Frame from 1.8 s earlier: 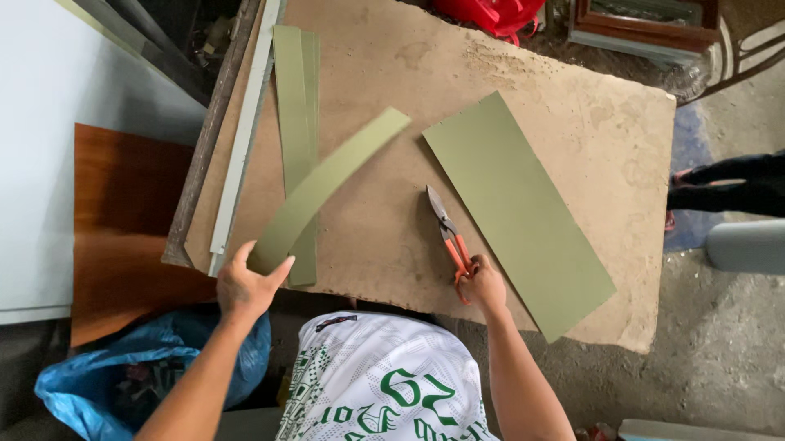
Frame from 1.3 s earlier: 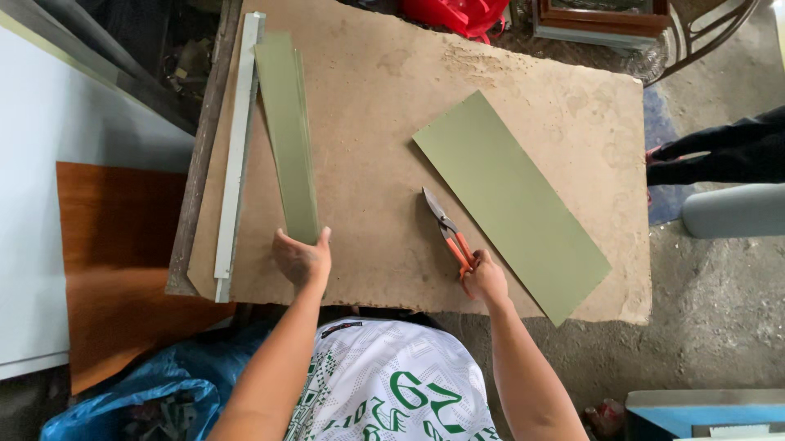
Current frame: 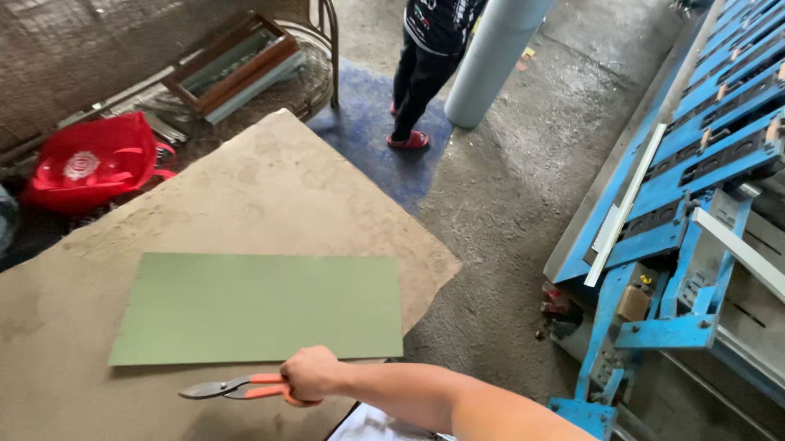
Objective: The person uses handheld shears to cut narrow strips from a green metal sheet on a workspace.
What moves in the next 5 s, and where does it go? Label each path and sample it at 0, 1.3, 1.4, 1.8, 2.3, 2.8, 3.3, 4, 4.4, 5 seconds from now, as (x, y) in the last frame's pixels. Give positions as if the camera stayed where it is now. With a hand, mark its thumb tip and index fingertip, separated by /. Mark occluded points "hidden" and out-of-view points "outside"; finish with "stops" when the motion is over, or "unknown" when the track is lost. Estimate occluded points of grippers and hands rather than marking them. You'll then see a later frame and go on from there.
orange-handled metal shears: (245, 387) (325, 366) (329, 369) (327, 395) (308, 400) (311, 395) (315, 395) (299, 398) (297, 400) (281, 400)
wide green metal sheet: (261, 307) (182, 367) (184, 361) (210, 355) (219, 352) (222, 351) (226, 351) stops
left hand: (269, 404)/(286, 417) (226, 425)/(234, 420) (237, 415)/(240, 414) (209, 417)/(219, 420) (215, 416)/(225, 418) (219, 415)/(229, 419) (222, 414)/(233, 418) (224, 418)/(234, 422) (225, 418)/(235, 423) (232, 418)/(239, 420)
right hand: (304, 394)/(301, 387) (361, 392)/(344, 365) (364, 394)/(351, 370) (361, 412)/(352, 398) (342, 421)/(343, 407) (347, 414)/(339, 400) (349, 412)/(342, 400) (341, 414)/(332, 403) (335, 417)/(334, 403) (324, 418)/(319, 405)

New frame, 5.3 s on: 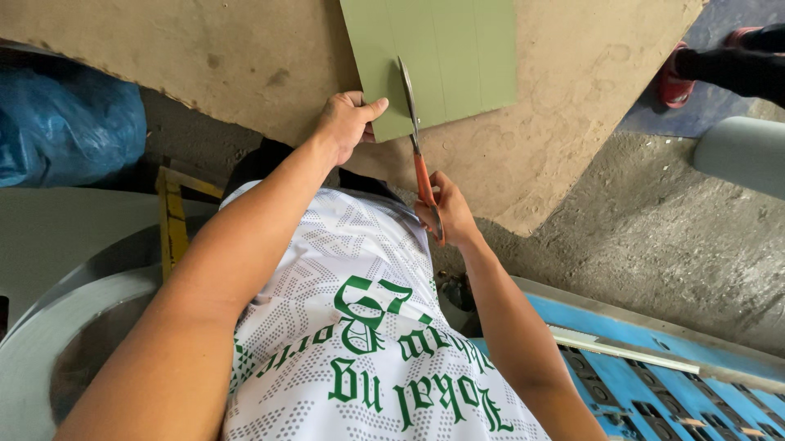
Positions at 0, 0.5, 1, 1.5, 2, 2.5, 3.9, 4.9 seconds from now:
orange-handled metal shears: (417, 149) (419, 137) (420, 139) (419, 138) (418, 131) (418, 116) (414, 102) (415, 97)
left hand: (385, 99)/(384, 108) (388, 110)/(391, 117) (389, 111)/(392, 118) (383, 114)/(390, 121) (379, 96)/(388, 64) (383, 127)/(398, 94) (378, 145)/(404, 109) (389, 158)/(410, 121)
right hand: (416, 206)/(424, 194) (411, 187)/(425, 182) (422, 196)/(426, 181) (416, 191)/(427, 185) (410, 183)/(428, 181) (416, 187)/(420, 171) (417, 179)/(422, 154) (414, 161)/(421, 141)

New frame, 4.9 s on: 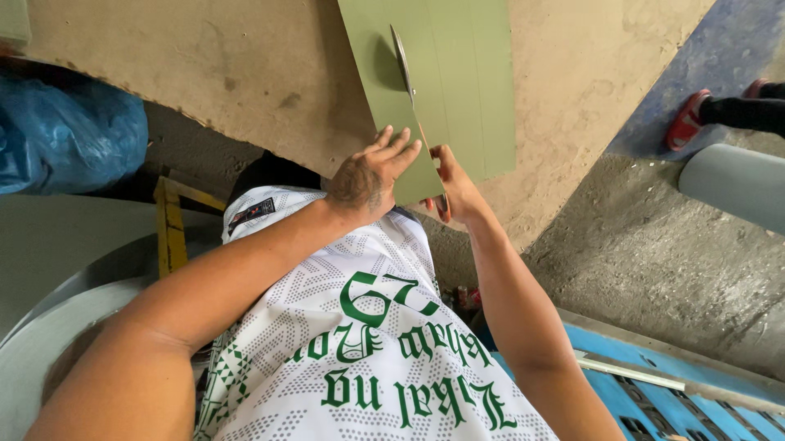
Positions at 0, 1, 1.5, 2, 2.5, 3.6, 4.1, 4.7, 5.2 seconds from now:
orange-handled metal shears: (417, 116) (418, 101) (418, 86) (415, 85) (414, 61) (411, 38) (405, 9) (409, 19) outside
wide green metal sheet: (435, 83) (442, 73) (446, 72) (443, 70) (449, 68) (466, 54) (472, 40) (473, 30) (492, 17)
left hand: (394, 177)/(415, 142) (395, 186)/(422, 148) (398, 194)/(425, 158) (411, 198)/(426, 159) (415, 211)/(432, 169) (424, 208)/(439, 168) (441, 228)/(445, 181) (438, 219)/(443, 172) (442, 231)/(449, 184)
right hand: (417, 178)/(423, 158) (416, 156)/(425, 138) (417, 148)/(426, 122) (411, 137)/(417, 127) (414, 117)/(423, 101) (407, 90)/(416, 79) (404, 74)/(416, 62) (403, 71)/(413, 66) (414, 51)/(415, 41)

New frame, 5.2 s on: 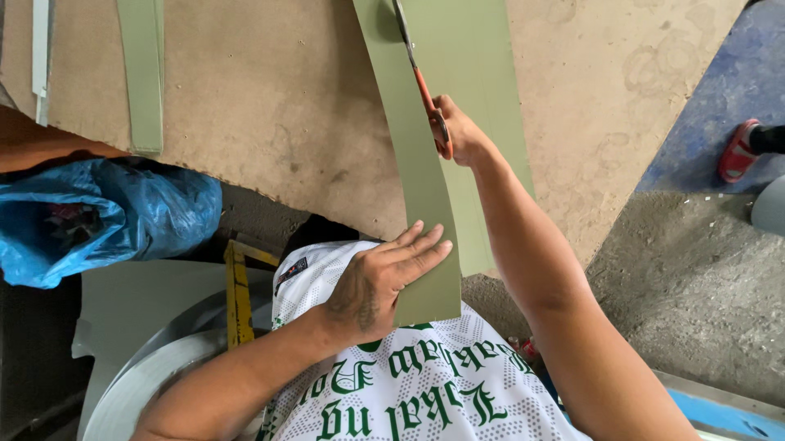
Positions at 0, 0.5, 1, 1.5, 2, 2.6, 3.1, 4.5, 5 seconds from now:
orange-handled metal shears: (417, 70) (416, 73) (415, 47) (417, 53) (423, 46) (399, 134) (430, 163) (387, 171) (397, 175)
wide green metal sheet: (454, 98) (455, 96) (459, 82) (462, 80) (459, 139) stops
narrow green metal strip: hidden hidden hidden hidden (422, 153) (277, 134) (264, 117) hidden hidden
left hand: (437, 288)/(442, 242) (436, 283)/(443, 237) (435, 291)/(443, 240) (441, 301)/(448, 246) (437, 289)/(439, 240) (204, 285)/(230, 250) (175, 206)/(134, 185) unknown
right hand: (420, 119)/(423, 110) (414, 120)/(425, 112) (415, 95)/(425, 88) (416, 101)/(431, 91) (419, 92)/(428, 84) (405, 190)/(421, 168) (417, 216)/(451, 205) (370, 217)/(410, 200) (374, 220)/(420, 204)

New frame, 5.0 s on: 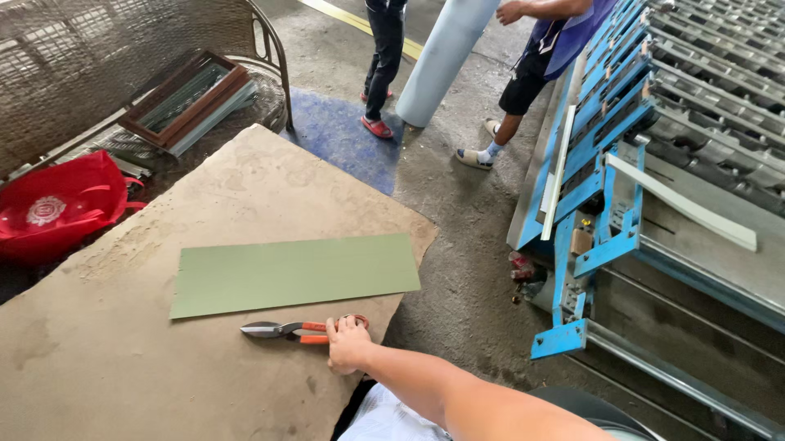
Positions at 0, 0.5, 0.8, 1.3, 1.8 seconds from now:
orange-handled metal shears: (303, 331) (303, 347) (331, 288) (353, 289) (356, 284)
wide green metal sheet: (297, 274) (297, 274) (297, 274) (249, 344) (243, 334)
right hand: (334, 361)/(333, 318) (349, 357)/(344, 344) (365, 294)/(363, 288) (386, 299)/(395, 294) (386, 298)/(397, 291)

